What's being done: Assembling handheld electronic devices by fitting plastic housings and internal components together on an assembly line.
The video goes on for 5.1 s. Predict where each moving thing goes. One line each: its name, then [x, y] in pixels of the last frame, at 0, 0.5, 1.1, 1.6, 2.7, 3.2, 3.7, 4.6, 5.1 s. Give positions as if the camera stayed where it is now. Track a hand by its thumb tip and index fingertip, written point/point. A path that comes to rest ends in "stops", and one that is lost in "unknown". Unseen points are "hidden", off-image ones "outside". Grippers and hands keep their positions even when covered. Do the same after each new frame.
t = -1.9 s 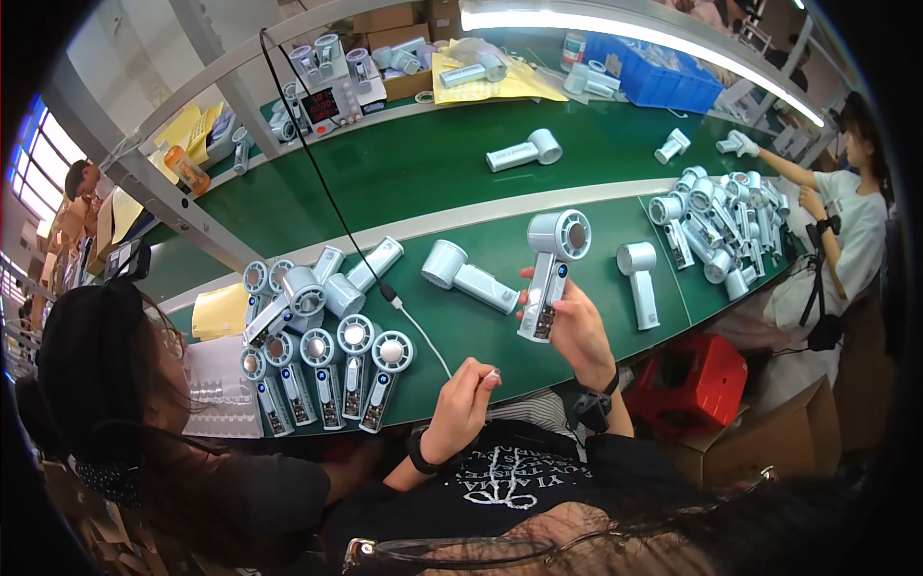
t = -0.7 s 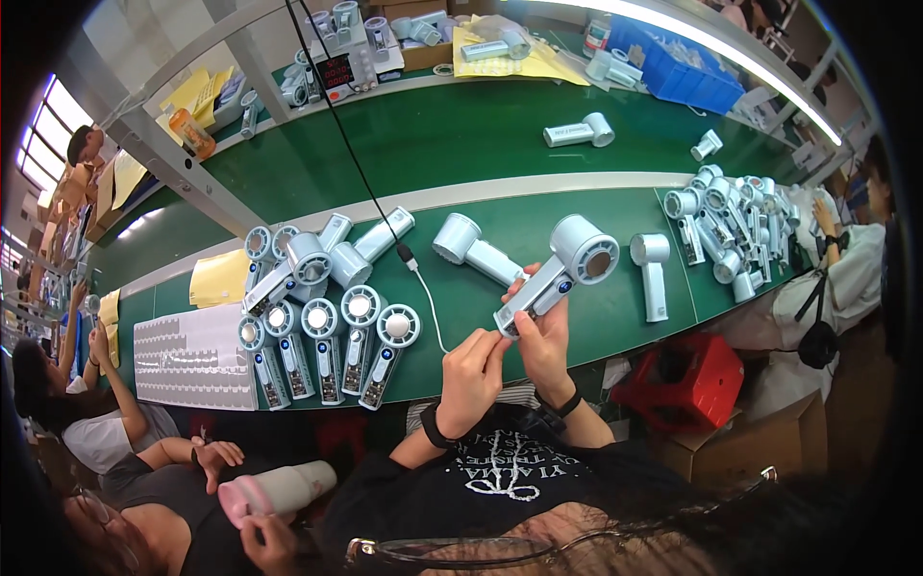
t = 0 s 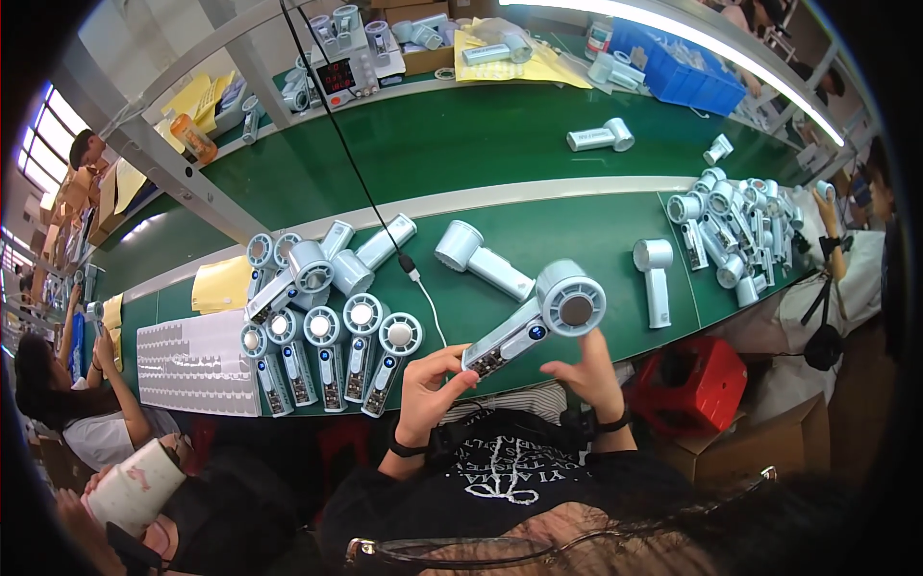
light blue handheld fan: [534, 321] [549, 351] [551, 361] [727, 400] [534, 149] [650, 128] stops
light blue handheld fan: [482, 261] [482, 261] [482, 261] [482, 261] [482, 261] [482, 261] [494, 281] [540, 277] [543, 278]
left hand: [476, 378]/[470, 378] [473, 366]/[480, 377] [446, 355]/[455, 364] [431, 346]/[444, 353] [456, 358]/[465, 367] [441, 361]/[449, 371] [451, 367]/[461, 379] [517, 358]/[514, 357] [504, 348]/[502, 347]
right hand: [540, 371]/[572, 294] [552, 377]/[596, 308] [550, 379]/[635, 324] [792, 408]/[804, 305] [545, 128]/[570, 119] [495, 234]/[506, 191] [507, 310]/[515, 275] [555, 299]/[521, 277] [507, 315]/[518, 280]

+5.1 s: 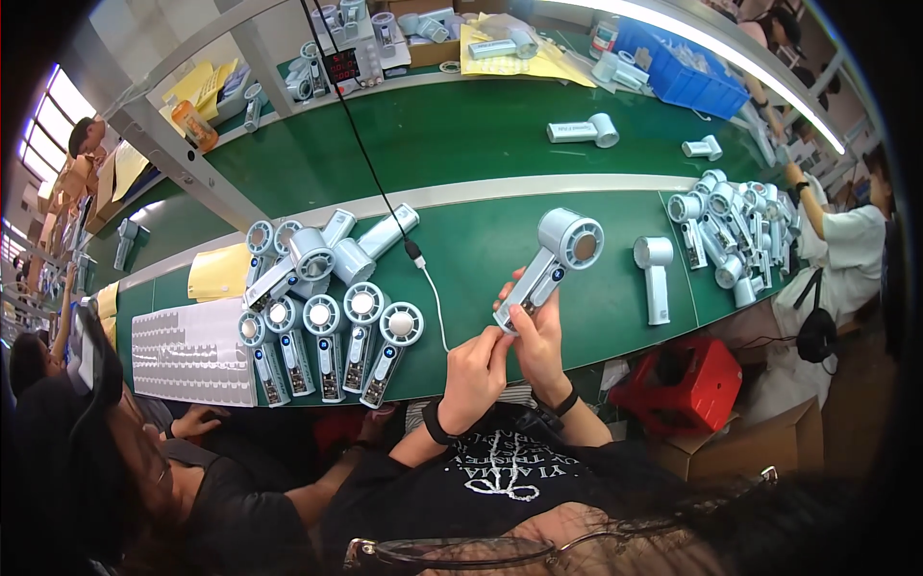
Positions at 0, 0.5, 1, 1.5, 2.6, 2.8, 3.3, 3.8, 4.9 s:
light blue handheld fan: [548, 269] [547, 286] [553, 336] [550, 338] [694, 318] [673, 291] [623, 197] [513, 131] [575, 128]
light blue handheld fan: [375, 242] [375, 242] [375, 242] [375, 242] [375, 242] [375, 242] [375, 242] [375, 242] [583, 253]
black and white charging cable: [421, 264] [420, 264] [418, 272] [416, 266] [414, 265] [416, 265] [415, 266] [402, 272] [417, 275]
left hand: [506, 340]/[504, 339] [493, 349]/[486, 347] [479, 374]/[473, 381] [459, 348]/[468, 360] [419, 342]/[430, 359] [426, 336]/[439, 350] [422, 331]/[439, 339] [435, 379]/[449, 387] [485, 372]/[492, 376]
right hand: [510, 306]/[522, 271] [510, 337]/[537, 277] [553, 361]/[596, 279] [542, 364]/[593, 299] [778, 354]/[767, 240] [739, 317]/[756, 242] [615, 167]/[571, 140] [491, 136]/[499, 105] [591, 264]/[559, 239]

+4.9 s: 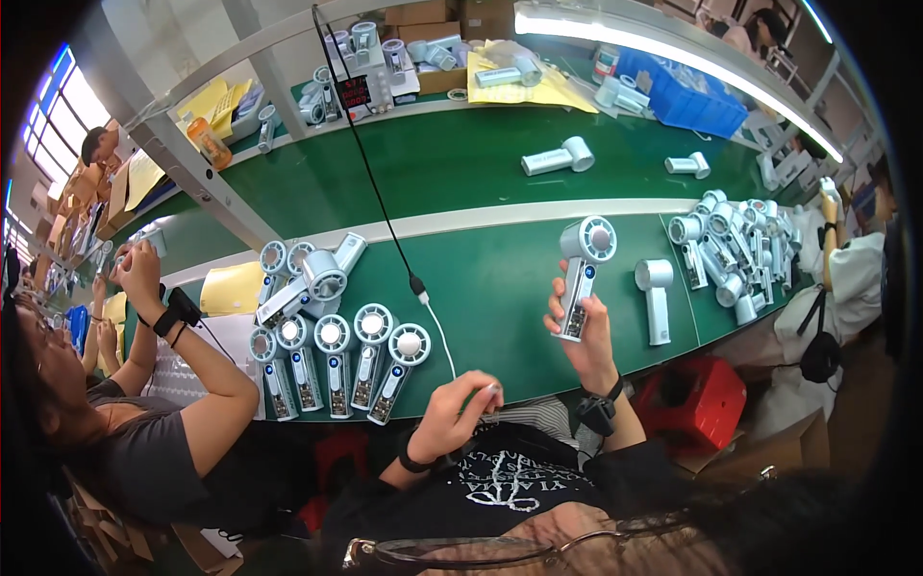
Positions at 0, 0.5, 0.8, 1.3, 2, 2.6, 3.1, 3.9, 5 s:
light blue handheld fan: [583, 276] [558, 288] [562, 290] [559, 293] [544, 323] [544, 345] [540, 359] [717, 384] [515, 143]
black and white charging cable: [424, 298] [440, 284] [440, 284] [439, 284] [437, 288] [428, 287] [420, 290] stops
left hand: [489, 391]/[496, 395] [533, 361]/[535, 360] [523, 359]/[526, 365] [517, 358]/[522, 365] [486, 375]/[485, 384] [461, 364]/[469, 373] [454, 375]/[456, 392] [407, 359]/[421, 375] [421, 362]/[438, 368]
right hand: [591, 287]/[561, 263] [554, 313]/[541, 272] [530, 322]/[545, 271] [521, 326]/[546, 272] [548, 361]/[579, 264] [547, 370]/[582, 302] [545, 386]/[593, 318] [743, 394]/[803, 322] [611, 252]/[642, 229]

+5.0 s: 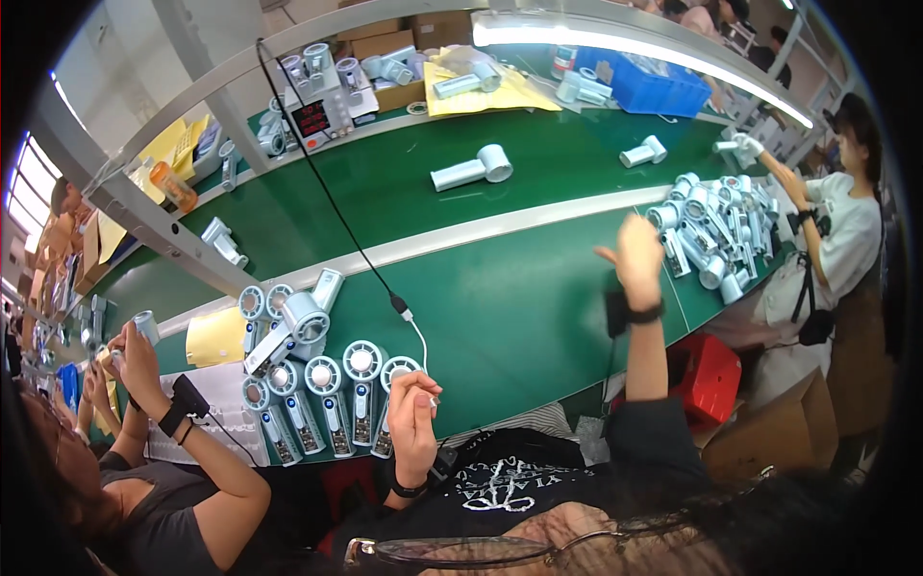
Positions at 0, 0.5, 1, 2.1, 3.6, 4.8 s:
light blue handheld fan: hidden [657, 286] [548, 314] [551, 323] [574, 396] [524, 350]
black and white charging cable: [408, 317] [416, 316] [435, 326] [427, 316] [407, 318] [402, 317]
left hand: [421, 392]/[438, 394] [458, 392]/[472, 398] [518, 401]/[524, 413] [510, 387]/[509, 389] [437, 408]/[445, 411] [490, 389]/[480, 398]
right hand: [599, 253]/[628, 227] [666, 288]/[644, 278] [544, 335]/[524, 303] [578, 343]/[522, 313] [591, 414]/[651, 366] [548, 340]/[599, 275]

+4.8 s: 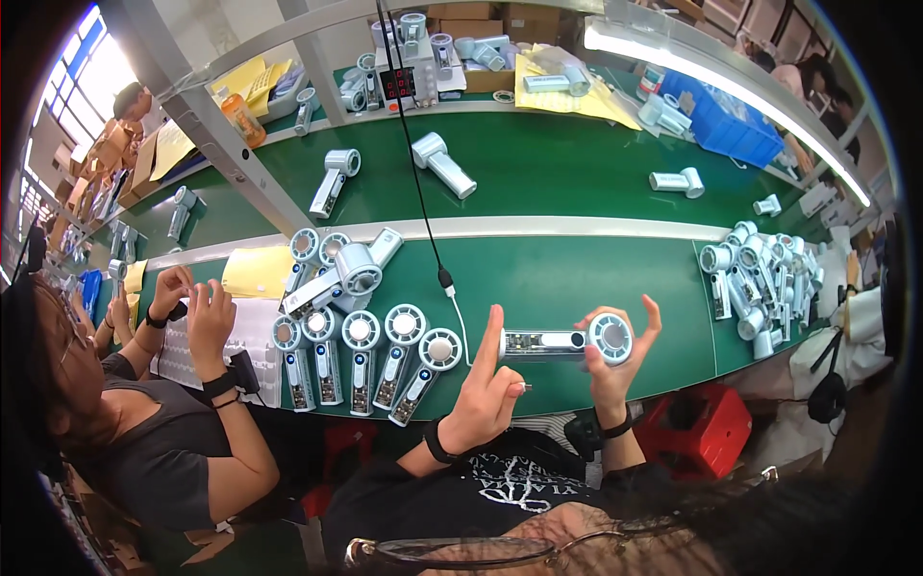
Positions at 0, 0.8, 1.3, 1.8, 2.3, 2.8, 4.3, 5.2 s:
light blue handheld fan: [570, 341] [567, 158] [712, 186] stops
light blue handheld fan: [443, 164] [443, 164] [522, 148] [628, 277] [627, 330] [620, 329] [460, 314] [645, 382]
light blue handheld fan: [335, 180] [335, 180] [335, 180] [335, 180] [335, 180] [335, 180] [505, 222] [533, 320]
black and white charging cable: [450, 291] [445, 291] [446, 291] [446, 292] [485, 291] [465, 296] [449, 296] [458, 306]
left hand: [520, 379]/[508, 386] [474, 370]/[470, 384] [476, 371]/[474, 384] [514, 370]/[517, 382] [548, 375]/[551, 382] [541, 372]/[544, 378] [454, 377]/[458, 381] [478, 399]/[474, 403]
right hand: [586, 343]/[644, 292] [522, 155]/[544, 131] [537, 155]/[518, 154] [588, 281]/[568, 256] [589, 323]/[571, 285] [567, 329]/[571, 284] [508, 271]/[506, 246] [683, 397]/[751, 337]

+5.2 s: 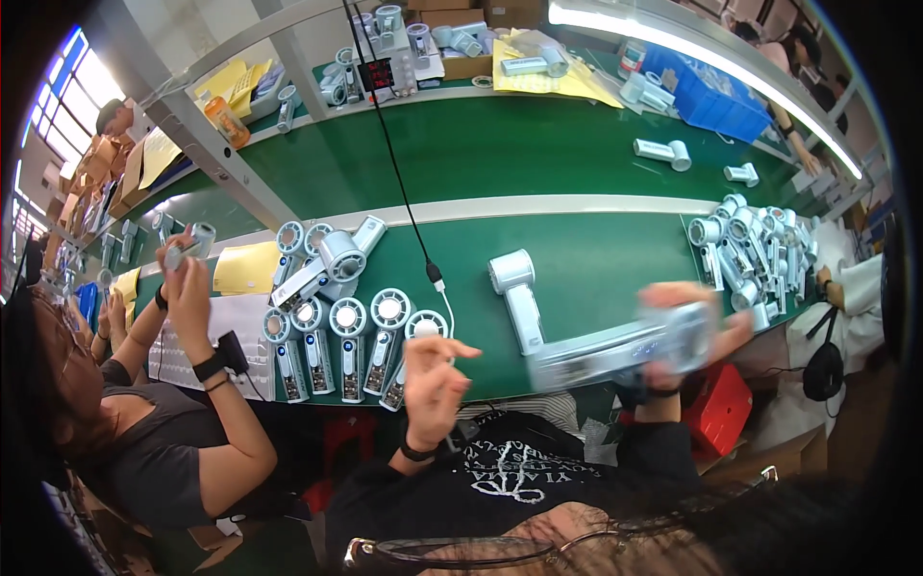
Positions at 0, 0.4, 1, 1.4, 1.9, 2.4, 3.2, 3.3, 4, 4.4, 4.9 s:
light blue handheld fan: [627, 350] [714, 384] [709, 269] [562, 146] [600, 148] stops
light blue handheld fan: [518, 298] [518, 298] [518, 298] [518, 298] [518, 298] [505, 299] [546, 283] [547, 283] [556, 286] [558, 283] [558, 291]
left hand: [464, 378]/[462, 384] [474, 360]/[472, 373] [480, 356]/[483, 370] [472, 359]/[478, 367] [470, 357]/[475, 364] [464, 365]/[475, 371] [526, 351]/[523, 350] [525, 350]/[522, 350] [519, 346]/[514, 350] [518, 346]/[507, 338] [517, 357]/[508, 336]
right hand: [673, 368]/[742, 305] [710, 375]/[739, 300] [697, 248]/[656, 211] [582, 135]/[605, 139] [531, 293]/[552, 265] [500, 336]/[518, 307] [560, 297]/[530, 276] [557, 297]/[532, 276] [527, 310]/[540, 279] [524, 314]/[546, 279] [514, 329]/[554, 280]

